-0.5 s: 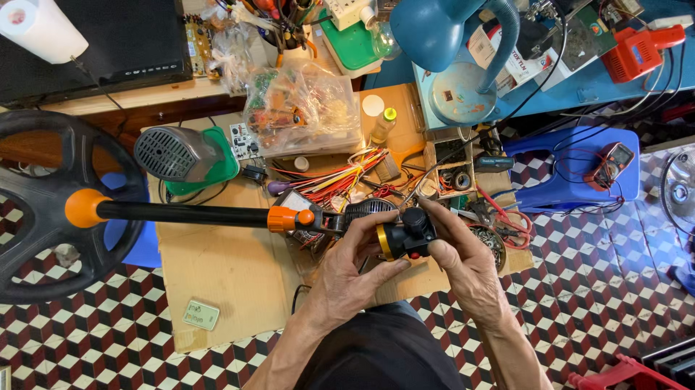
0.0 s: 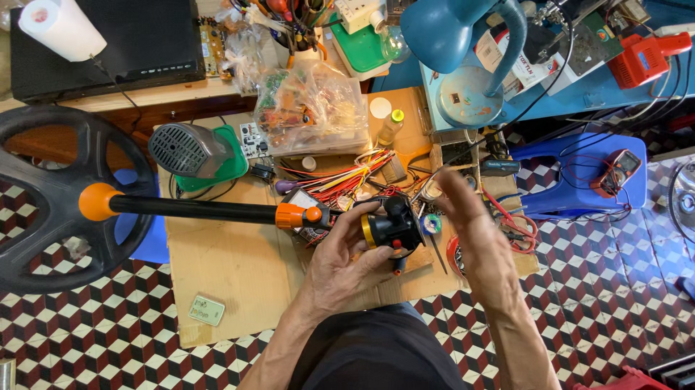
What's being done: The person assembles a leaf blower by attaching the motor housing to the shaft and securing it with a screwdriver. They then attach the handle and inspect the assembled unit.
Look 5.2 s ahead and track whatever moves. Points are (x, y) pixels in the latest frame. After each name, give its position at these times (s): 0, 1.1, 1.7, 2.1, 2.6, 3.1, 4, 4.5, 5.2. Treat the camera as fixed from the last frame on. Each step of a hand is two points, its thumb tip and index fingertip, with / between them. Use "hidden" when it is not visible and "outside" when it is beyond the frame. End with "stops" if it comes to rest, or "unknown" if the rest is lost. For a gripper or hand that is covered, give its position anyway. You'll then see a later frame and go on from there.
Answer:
small black headlamp with gold rim: (391, 229) (327, 240) (289, 280) (287, 279) (281, 273) (236, 276) (259, 236) (266, 217) (266, 217)
left hand: (386, 252)/(378, 204) (333, 253)/(334, 218) (320, 284)/(289, 248) (318, 285)/(288, 248) (311, 280)/(283, 241) (259, 267)/(238, 265) (263, 239)/(261, 237) (237, 253)/(227, 249) (378, 196)/(354, 178)
right hand: (476, 214)/(462, 166) (348, 256)/(367, 216) (322, 288)/(326, 246) (321, 288)/(326, 246) (316, 284)/(320, 243) (321, 299)/(320, 267) (346, 282)/(348, 252) (392, 283)/(390, 265) (510, 241)/(512, 227)

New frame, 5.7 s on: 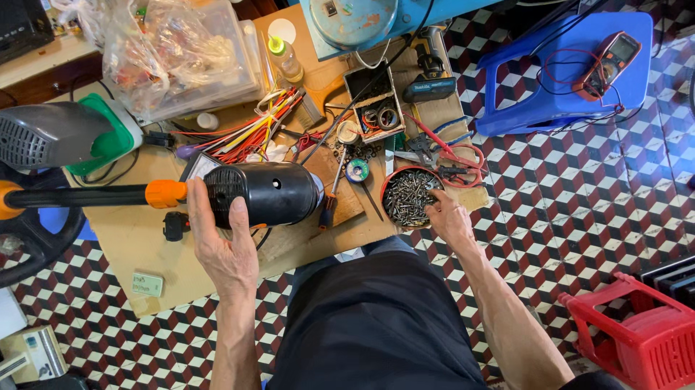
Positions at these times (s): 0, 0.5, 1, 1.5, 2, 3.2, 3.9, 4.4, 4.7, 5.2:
blue gooseneck desk lamp: (352, 15) (352, 15) (352, 15) (352, 15) (352, 15) (352, 15) outside (235, 140) (209, 172) (216, 183)
left hand: (241, 202)/(198, 179) (239, 198)/(201, 175) (240, 197)/(202, 173) (242, 197)/(204, 173) (241, 201)/(203, 176) (228, 182)/(224, 170) (156, 237)/(138, 219) (136, 244)/(37, 182) (147, 215)/(93, 162) (156, 208)/(117, 157)
right hand: (427, 208)/(431, 190) (432, 206)/(429, 188) (424, 206)/(421, 199) (439, 199)/(435, 192) (421, 212)/(421, 203) (349, 138)/(345, 145) outside (217, 132)/(147, 109) (184, 158)/(112, 148) (189, 166)/(120, 141)

